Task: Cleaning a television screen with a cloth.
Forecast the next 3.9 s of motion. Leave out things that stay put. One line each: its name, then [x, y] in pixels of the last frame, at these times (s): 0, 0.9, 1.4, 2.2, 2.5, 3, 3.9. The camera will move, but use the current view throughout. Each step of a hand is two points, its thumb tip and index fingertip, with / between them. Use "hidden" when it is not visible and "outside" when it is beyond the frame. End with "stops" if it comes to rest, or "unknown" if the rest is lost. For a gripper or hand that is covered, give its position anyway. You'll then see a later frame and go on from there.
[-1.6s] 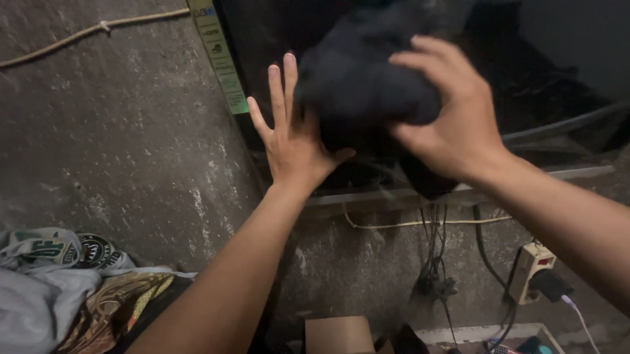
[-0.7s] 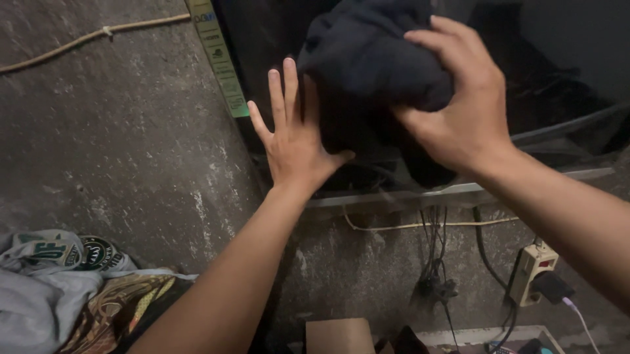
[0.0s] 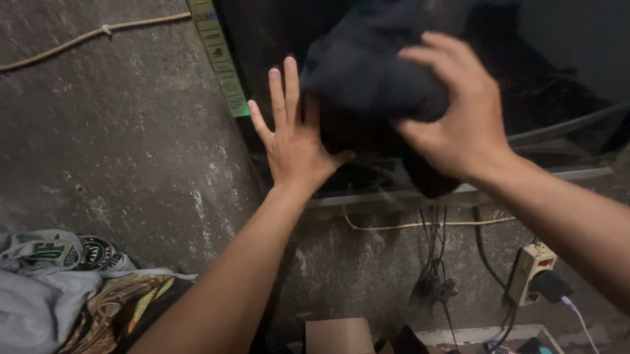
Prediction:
dark bunched cloth: [380, 73] [381, 62] [374, 79] [387, 70] [390, 76] [423, 40] [397, 54]
right hand: [407, 104]/[418, 44] [402, 100]/[416, 44] [395, 123]/[399, 64] [408, 105]/[426, 47] [405, 114]/[426, 55] [420, 74]/[445, 14] [406, 89]/[428, 32]

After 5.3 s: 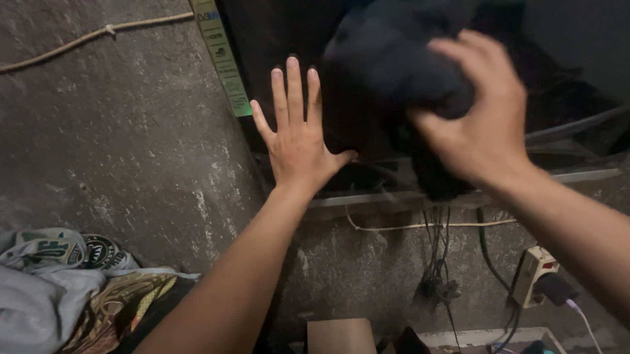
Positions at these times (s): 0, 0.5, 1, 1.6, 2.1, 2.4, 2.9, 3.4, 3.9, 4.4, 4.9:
dark bunched cloth: [398, 69] [399, 63] [395, 64] [407, 52] [391, 78] [399, 47] [380, 35] outside [394, 37] [412, 39] [398, 53]
left hand: [358, 154]/[310, 70] [357, 156]/[312, 70] [356, 155]/[311, 70] [356, 154]/[313, 69] [358, 151]/[309, 67] [351, 150]/[309, 64] [359, 134]/[299, 50] [382, 134]/[327, 33] [382, 131]/[339, 33] [384, 136]/[340, 41] [387, 129]/[344, 43]
right hand: [425, 101]/[445, 36] [414, 107]/[431, 51] [420, 94]/[441, 38] [421, 88]/[447, 32] [407, 111]/[422, 54] [412, 87]/[434, 25] [409, 69]/[421, 1] [413, 54]/outside [418, 74]/[437, 8] [424, 75]/[451, 21] [414, 95]/[430, 35]

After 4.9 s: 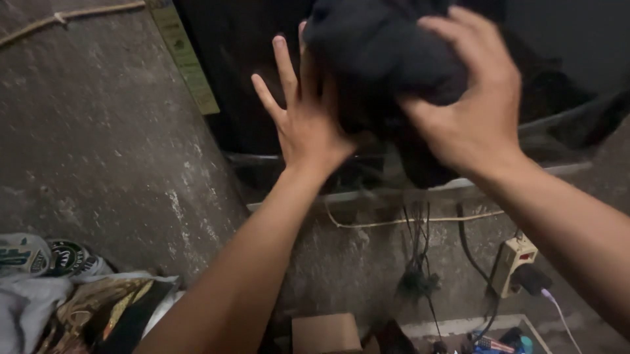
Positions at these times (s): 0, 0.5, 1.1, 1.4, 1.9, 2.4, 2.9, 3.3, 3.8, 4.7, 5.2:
dark bunched cloth: [388, 49] [392, 64] [396, 55] [409, 44] [395, 63] [440, 35] [370, 14] [500, 52] [452, 45] [399, 50] [401, 42]
left hand: [375, 130]/[329, 37] [379, 139]/[341, 43] [376, 143]/[336, 44] [380, 142]/[333, 44] [379, 140]/[336, 42] [373, 142]/[333, 44] [372, 145]/[333, 55] [373, 142]/[332, 45] [371, 143]/[331, 46] [376, 140]/[332, 43] [379, 142]/[335, 45]
right hand: [405, 95]/[422, 30] [413, 98]/[435, 33] [415, 90]/[441, 30] [419, 86]/[444, 24] [417, 96]/[436, 31] [432, 68]/[460, 6] [387, 45]/outside outside/[557, 3] [462, 80]/[490, 24] [420, 93]/[432, 28] [420, 84]/[440, 20]

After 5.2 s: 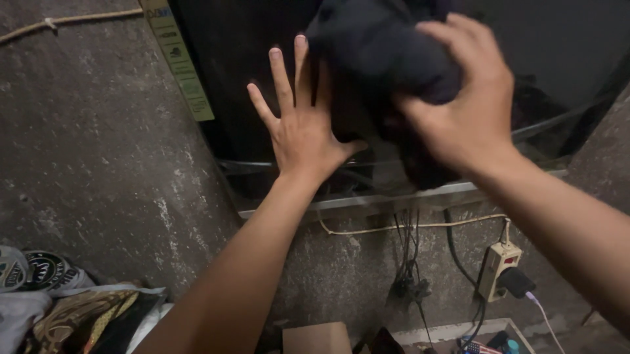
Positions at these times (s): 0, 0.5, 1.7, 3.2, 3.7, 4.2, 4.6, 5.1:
dark bunched cloth: [388, 51] [376, 70] [402, 54] [384, 101] [392, 103] [392, 99] [394, 80] [389, 92]
left hand: [366, 147]/[324, 52] [369, 142]/[328, 48] [366, 147]/[325, 54] [364, 112]/[322, 39] [340, 113]/[328, 37] [354, 114]/[325, 40] [369, 121]/[325, 43] [364, 126]/[320, 47]
right hand: [406, 92]/[425, 32] [397, 105]/[411, 46] [413, 89]/[431, 32] [401, 143]/[415, 87] [402, 140]/[433, 82] [396, 134]/[457, 69] [401, 122]/[447, 65] [403, 122]/[447, 64]

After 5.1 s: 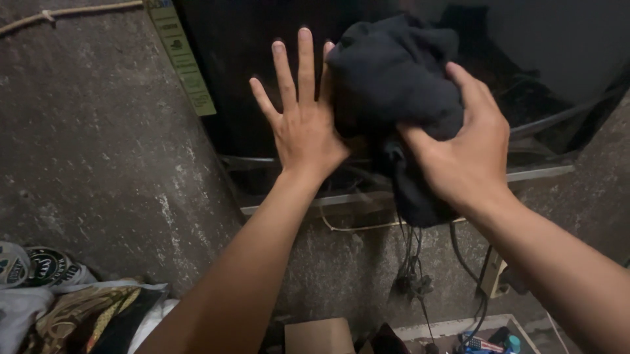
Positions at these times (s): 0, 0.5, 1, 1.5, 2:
dark bunched cloth: [396, 88] [406, 77] [389, 91] [410, 66] [397, 74]
right hand: [409, 119]/[456, 60] [413, 117]/[458, 57] [405, 123]/[448, 63] [412, 106]/[457, 47] [411, 106]/[460, 42]

